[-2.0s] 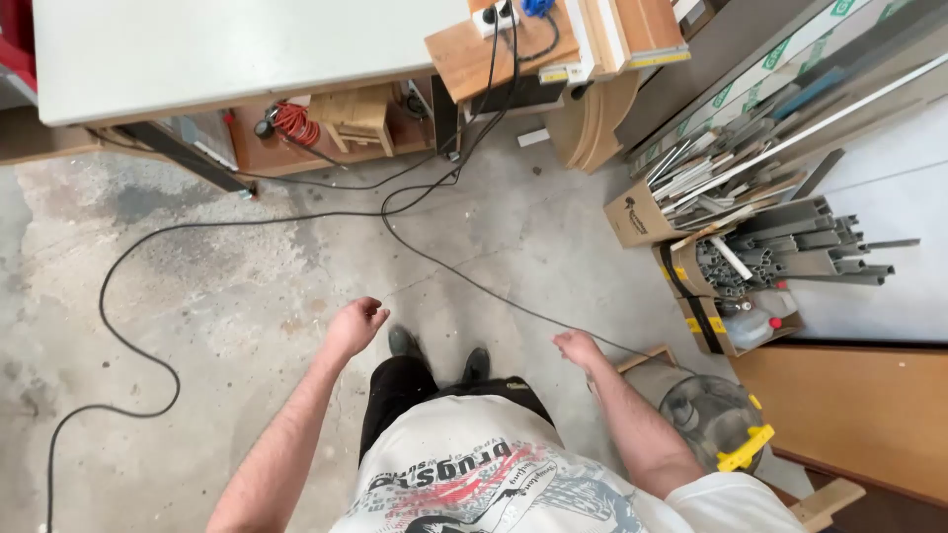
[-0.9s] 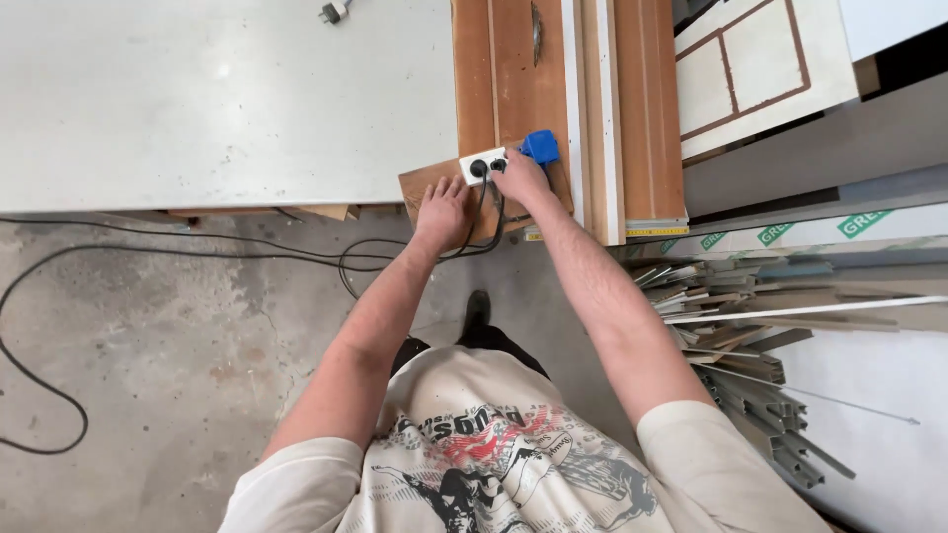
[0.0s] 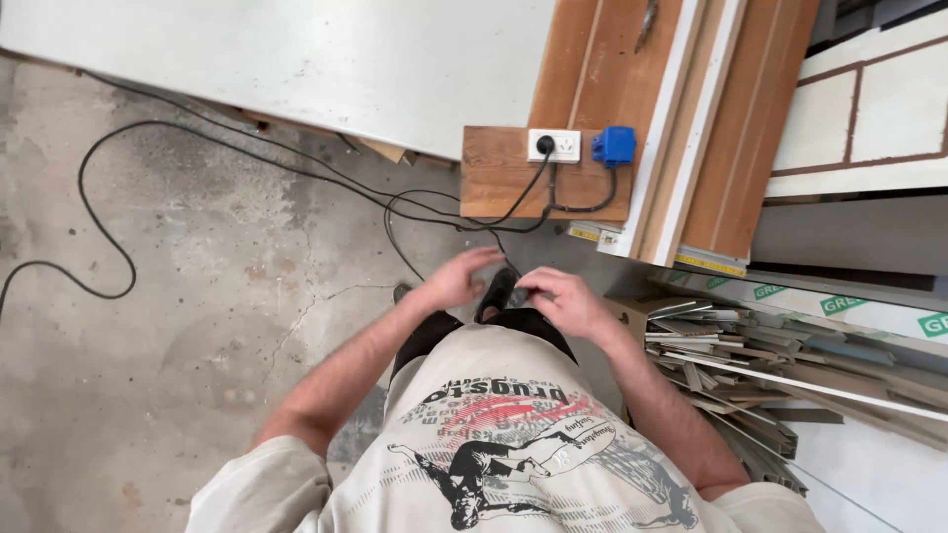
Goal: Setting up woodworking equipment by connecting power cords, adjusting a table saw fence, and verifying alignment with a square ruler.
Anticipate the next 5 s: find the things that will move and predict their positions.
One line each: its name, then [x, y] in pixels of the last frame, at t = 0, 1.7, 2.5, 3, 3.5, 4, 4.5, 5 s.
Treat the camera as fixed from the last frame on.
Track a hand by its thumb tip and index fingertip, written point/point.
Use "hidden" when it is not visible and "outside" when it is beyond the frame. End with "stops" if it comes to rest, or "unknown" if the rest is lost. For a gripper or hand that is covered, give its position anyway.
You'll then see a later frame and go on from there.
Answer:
black vacuum power cord: [400, 207] [375, 504] outside outside outside [653, 493] stops
left hand: [483, 284]/[505, 255] outside outside outside outside unknown
right hand: [534, 295]/[514, 285] [76, 410]/[87, 408] outside outside outside [368, 527]/[373, 510] [370, 463]/[388, 456] [292, 450]/[269, 449]

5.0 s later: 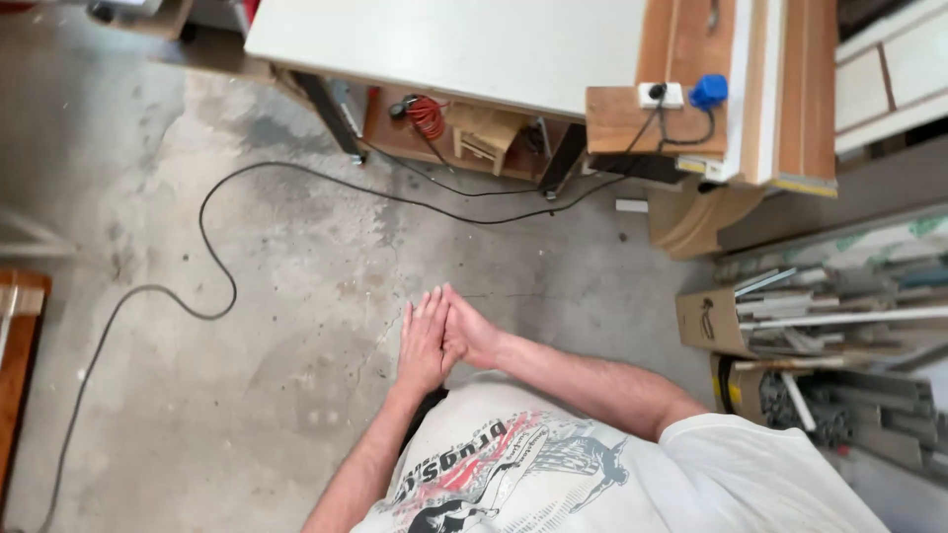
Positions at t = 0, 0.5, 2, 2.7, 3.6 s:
wooden board with power sockets: [656, 118] [656, 118] [575, 75] [366, 51] [312, 53]
black jointer power cord: [474, 194] [474, 194] [474, 194] [474, 194] [320, 93]
left hand: [465, 343]/[443, 299] [402, 289]/[398, 284] [495, 73]/[494, 100] [321, 111]/[315, 112] [316, 30]/[314, 45]
right hand: [444, 287]/[411, 310] [515, 264]/[511, 269] [632, 124]/[623, 123] [416, 80]/[424, 79] [350, 83]/[354, 73]

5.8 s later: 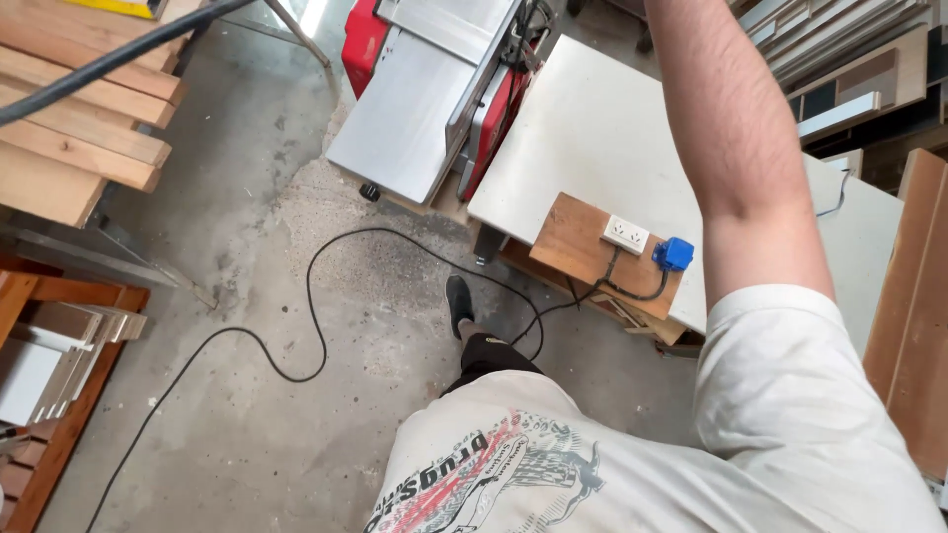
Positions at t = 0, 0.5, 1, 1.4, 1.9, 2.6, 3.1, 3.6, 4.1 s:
black jointer power cord: hidden [424, 81] [415, 110] [435, 102] [472, 117] [474, 68] [461, 77] [459, 73] [475, 147]

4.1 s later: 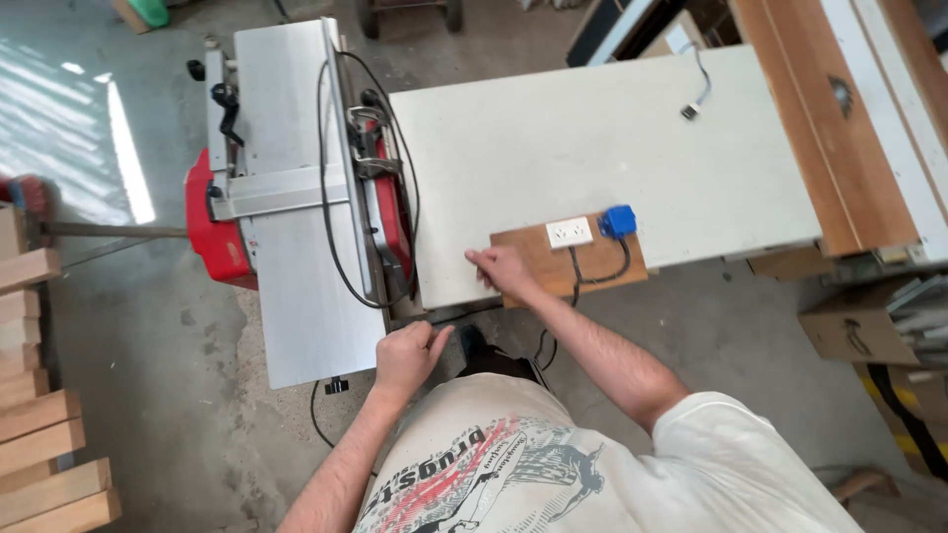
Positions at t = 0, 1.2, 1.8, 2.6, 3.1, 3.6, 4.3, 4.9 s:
wooden board with power sockets: [570, 258] [570, 258] [570, 258] [570, 258] [561, 258] [562, 242] [517, 225] [517, 225]
long black extension cable: [315, 415] [373, 341] [408, 327] [473, 499] [442, 497] [415, 496] [401, 469] [385, 382]
left hand: [448, 332]/[434, 343] [519, 421]/[507, 426] [534, 420]/[523, 432] unknown
right hand: [466, 257]/[472, 274] [532, 319]/[533, 313] [563, 302]/[565, 313] [530, 294]/[526, 310] [612, 261]/[615, 266] [547, 297]/[541, 298] [608, 306]/[608, 308] [650, 237]/[642, 249]

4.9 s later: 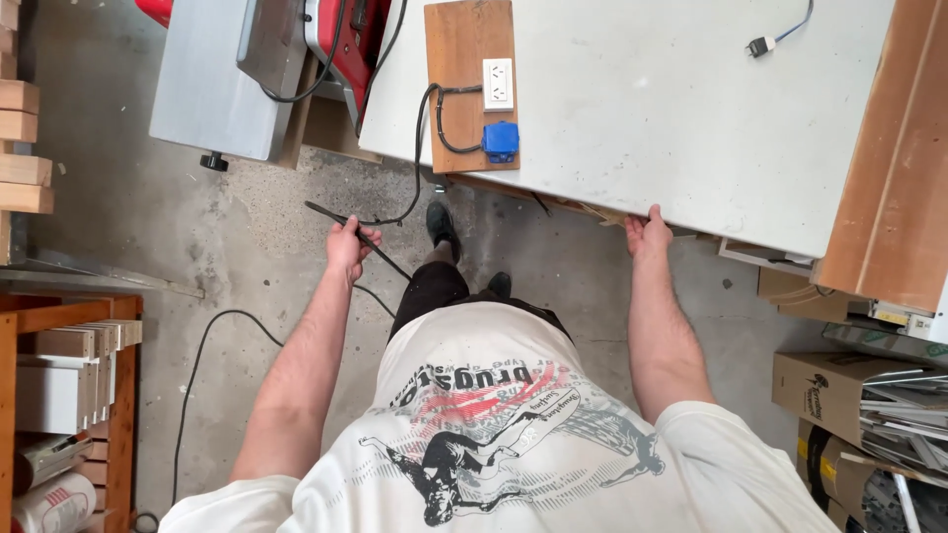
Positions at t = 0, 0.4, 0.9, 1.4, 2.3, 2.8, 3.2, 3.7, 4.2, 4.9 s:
long black extension cable: [341, 219] [335, 200] [348, 223] [349, 242] [367, 257] [371, 266] [348, 233] [376, 229] [369, 224] [375, 265]
white-topped rolling workbench with machines: [630, 104] [630, 104] [630, 104] [630, 104] [630, 104] [630, 104] [606, 89] [571, 94] [564, 90] [556, 98]
left hand: [352, 216]/[357, 224] [350, 195]/[354, 203] [360, 219]/[357, 225] [352, 239]/[350, 238] [374, 255]/[371, 254] [384, 259]/[382, 264] [365, 218]/[369, 220] [343, 184]/[344, 207] [338, 188]/[340, 204] [335, 193]/[337, 214]
right hand: [659, 199]/[649, 210] [652, 199]/[642, 210] [638, 226]/[632, 234] [745, 266]/[736, 274] [767, 245]/[749, 255] [753, 245]/[737, 253] [747, 235]/[724, 247] [763, 225]/[747, 230] [764, 215]/[748, 224] [763, 217]/[747, 229]

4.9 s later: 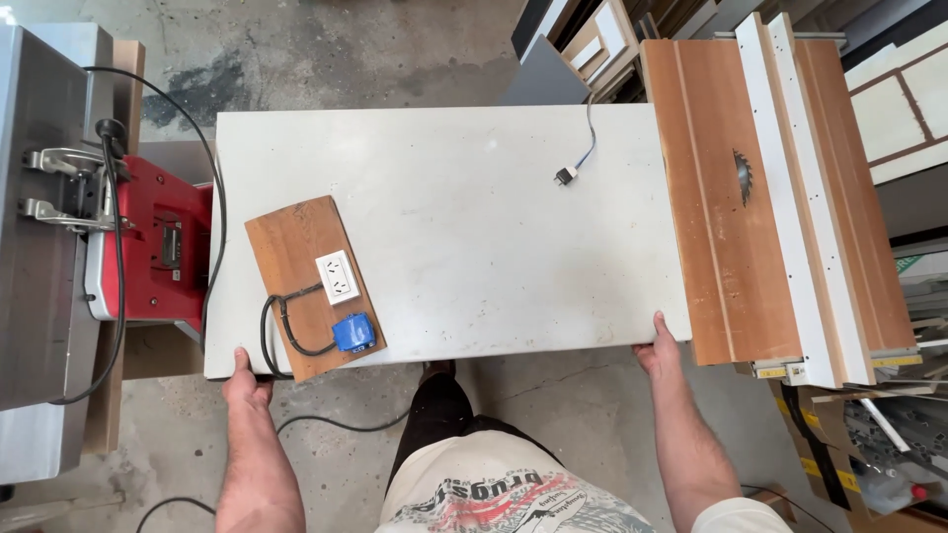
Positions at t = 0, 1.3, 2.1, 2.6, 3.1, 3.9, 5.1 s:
long black extension cable: [289, 415] [249, 399] [297, 450] [316, 479] [309, 487] outside outside
white-topped rolling workbench with machines: [444, 234] [416, 240] [400, 244] [397, 259] [419, 272] stops
small wooden stool: hidden hidden [539, 388] [539, 388] [539, 388] [470, 408] hidden
left hand: [236, 348]/[243, 365] [212, 365]/[207, 377] [196, 368]/[199, 394] [182, 376]/[189, 403] [285, 489]/[292, 495] outside outside
right hand: [660, 309]/[652, 318] [651, 320]/[639, 325] [657, 322]/[643, 331] [654, 325]/[640, 334] [589, 420]/[595, 427] [521, 413]/[533, 409] [452, 489]/[438, 470]

